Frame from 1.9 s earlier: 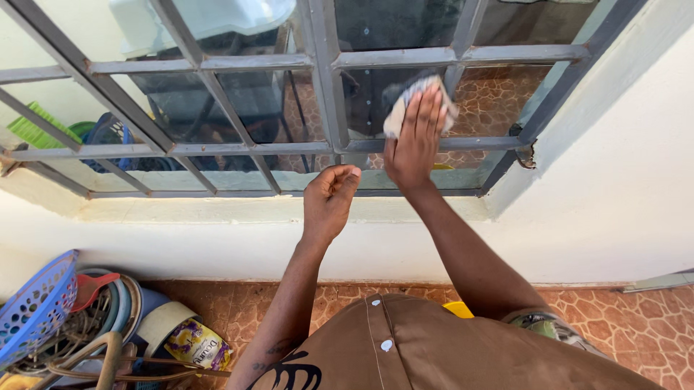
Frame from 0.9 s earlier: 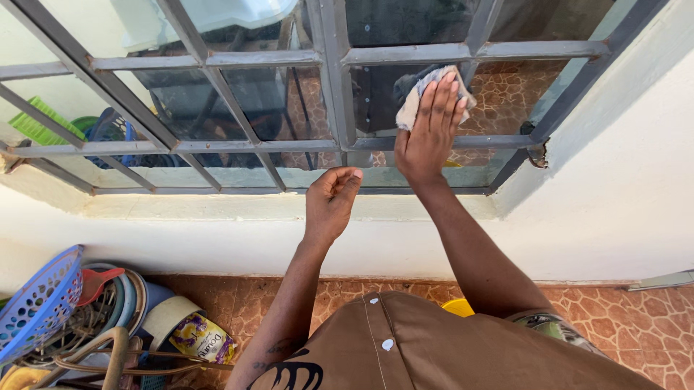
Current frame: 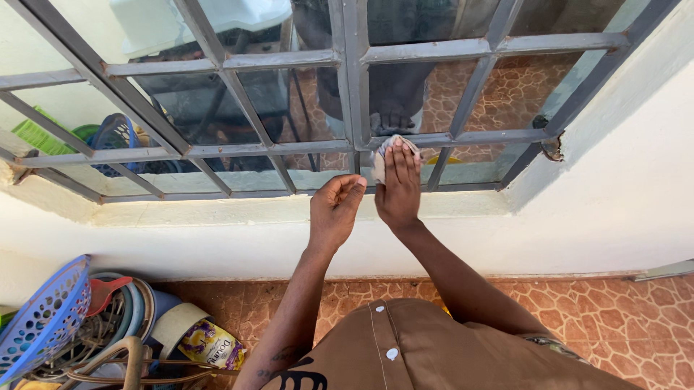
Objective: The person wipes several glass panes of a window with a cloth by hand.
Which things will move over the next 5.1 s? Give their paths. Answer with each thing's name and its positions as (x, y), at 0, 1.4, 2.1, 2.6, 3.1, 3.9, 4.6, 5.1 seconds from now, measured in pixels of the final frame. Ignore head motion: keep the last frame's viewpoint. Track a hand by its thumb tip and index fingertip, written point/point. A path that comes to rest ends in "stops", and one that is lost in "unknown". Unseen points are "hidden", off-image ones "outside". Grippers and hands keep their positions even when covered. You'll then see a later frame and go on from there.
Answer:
beige and blue patterned cloth: (396, 158) (433, 101) (478, 184) (499, 193) (503, 205) (557, 174) (519, 194) (468, 236)
left hand: (362, 184)/(362, 181) (388, 186)/(385, 182) (461, 174)/(451, 161) (496, 175)/(497, 174) (511, 198)/(504, 188) (583, 192)/(566, 166) (518, 186)/(503, 177) (467, 225)/(464, 220)
right hand: (379, 178)/(386, 148) (415, 130)/(423, 94) (506, 163)/(482, 154) (516, 188)/(499, 178) (519, 185)/(498, 183) (574, 144)/(541, 155) (538, 173)/(513, 166) (477, 229)/(471, 215)

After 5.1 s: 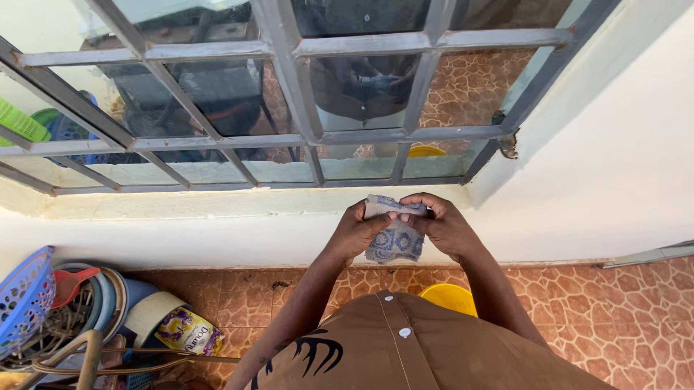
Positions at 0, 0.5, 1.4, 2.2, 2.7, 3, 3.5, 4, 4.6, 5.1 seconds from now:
beige and blue patterned cloth: (395, 227) (328, 230) (301, 221) (410, 194) (430, 189) (428, 193) (434, 184) (526, 116) (450, 98) (514, 80)
left hand: (392, 217)/(393, 212) (328, 221)/(332, 218) (294, 212)/(300, 204) (414, 197)/(410, 183) (436, 206)/(432, 169) (429, 188)/(426, 176) (439, 189)/(439, 173) (470, 192)/(464, 171) (440, 189)/(434, 172) (432, 194)/(426, 178)
right hand: (403, 222)/(400, 207) (340, 221)/(344, 206) (306, 221)/(304, 212) (414, 200)/(418, 192) (437, 190)/(441, 185) (432, 185)/(439, 175) (451, 160)/(426, 174) (519, 130)/(515, 114) (424, 118)/(446, 86) (457, 106)/(491, 74)

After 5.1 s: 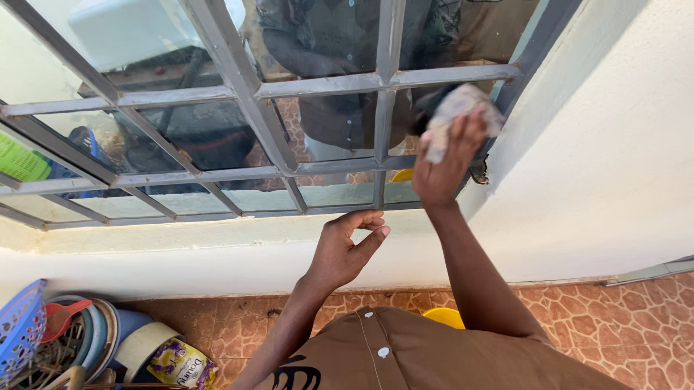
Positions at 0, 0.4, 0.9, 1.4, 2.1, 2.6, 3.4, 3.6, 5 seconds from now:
beige and blue patterned cloth: (463, 117) (471, 110) (406, 159) (404, 162) (456, 140) (421, 124) (454, 113) (439, 108) (474, 8)
left hand: (386, 230)/(382, 214) (382, 235)/(378, 218) (372, 237)/(368, 220) (370, 238)/(367, 223) (385, 239)/(382, 222) (390, 233)/(386, 216) (326, 104)/(305, 53) (327, 101)/(306, 52) (322, 105)/(302, 59)
right hand: (412, 141)/(441, 112) (424, 125)/(465, 103) (378, 174)/(396, 147) (379, 177)/(396, 149) (410, 157)/(437, 136) (402, 141)/(431, 113) (412, 139)/(436, 110) (411, 129)/(442, 98) (431, 40)/outside

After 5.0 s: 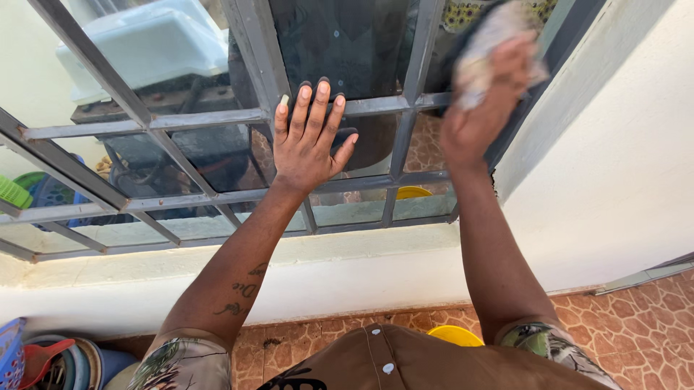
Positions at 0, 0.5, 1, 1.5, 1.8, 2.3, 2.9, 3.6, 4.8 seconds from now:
beige and blue patterned cloth: (497, 54) (469, 11) (492, 46) (503, 29) (424, 61) (426, 41) (427, 19) (420, 66) (337, 180)
left hand: (355, 134)/(343, 95) (352, 133)/(339, 94) (351, 132)/(339, 94) (353, 134)/(343, 95) (348, 139)/(342, 96) (347, 141)/(339, 97) (350, 140)/(335, 97) (350, 138)/(331, 100) (321, 182)/(335, 166)
right hand: (458, 79)/(487, 44) (452, 25)/outside (436, 71)/(479, 30) (451, 52)/(501, 14) (383, 80)/(408, 36) (385, 70)/(408, 26) (380, 57)/(409, 11) (379, 97)/(400, 49) (345, 199)/(344, 190)

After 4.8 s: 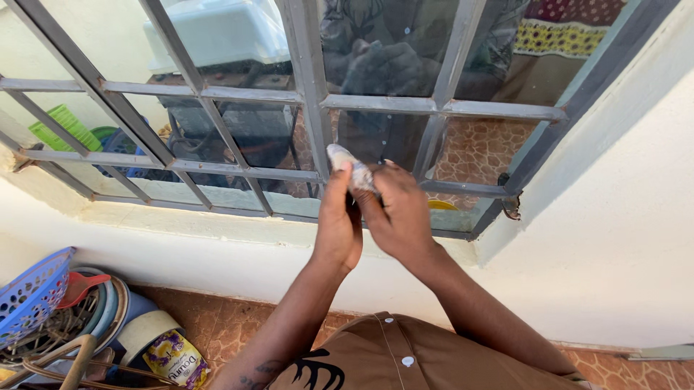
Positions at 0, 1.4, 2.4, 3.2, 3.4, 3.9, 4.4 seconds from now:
beige and blue patterned cloth: (354, 170) (411, 88) (409, 33) (272, 160) (247, 208) (191, 230) (142, 141)
left hand: (337, 169)/(354, 157) (418, 117)/(411, 73) (415, 77)/(405, 14) (268, 161)/(273, 152) (223, 200)/(247, 192) (173, 225)/(200, 214) (153, 138)/(148, 129)
right hand: (357, 189)/(359, 181) (434, 132)/(466, 88) (420, 138)/(456, 90) (336, 161)/(356, 128) (275, 194)/(286, 166) (205, 255)/(210, 223) (221, 233)/(225, 210)

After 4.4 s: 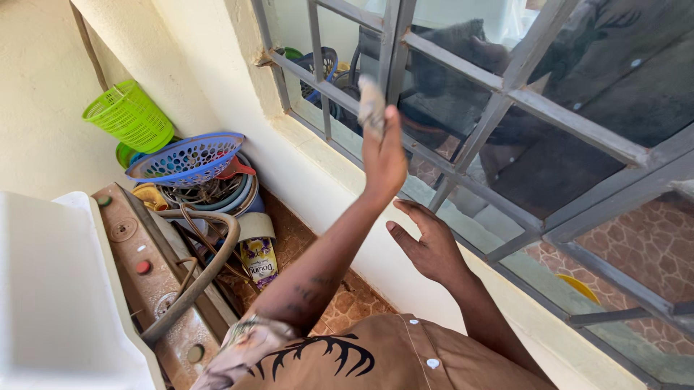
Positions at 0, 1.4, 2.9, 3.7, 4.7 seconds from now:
beige and blue patterned cloth: (372, 107) (337, 107) (375, 39) (362, 26) outside
left hand: (389, 112)/(378, 96) (345, 109)/(348, 100) (393, 52)/(371, 12) (377, 39)/(366, 2) outside
right hand: (390, 225)/(397, 201) (395, 180)/(400, 168) (378, 139)/(389, 130) (426, 53)/(451, 25) (429, 57)/(465, 23)

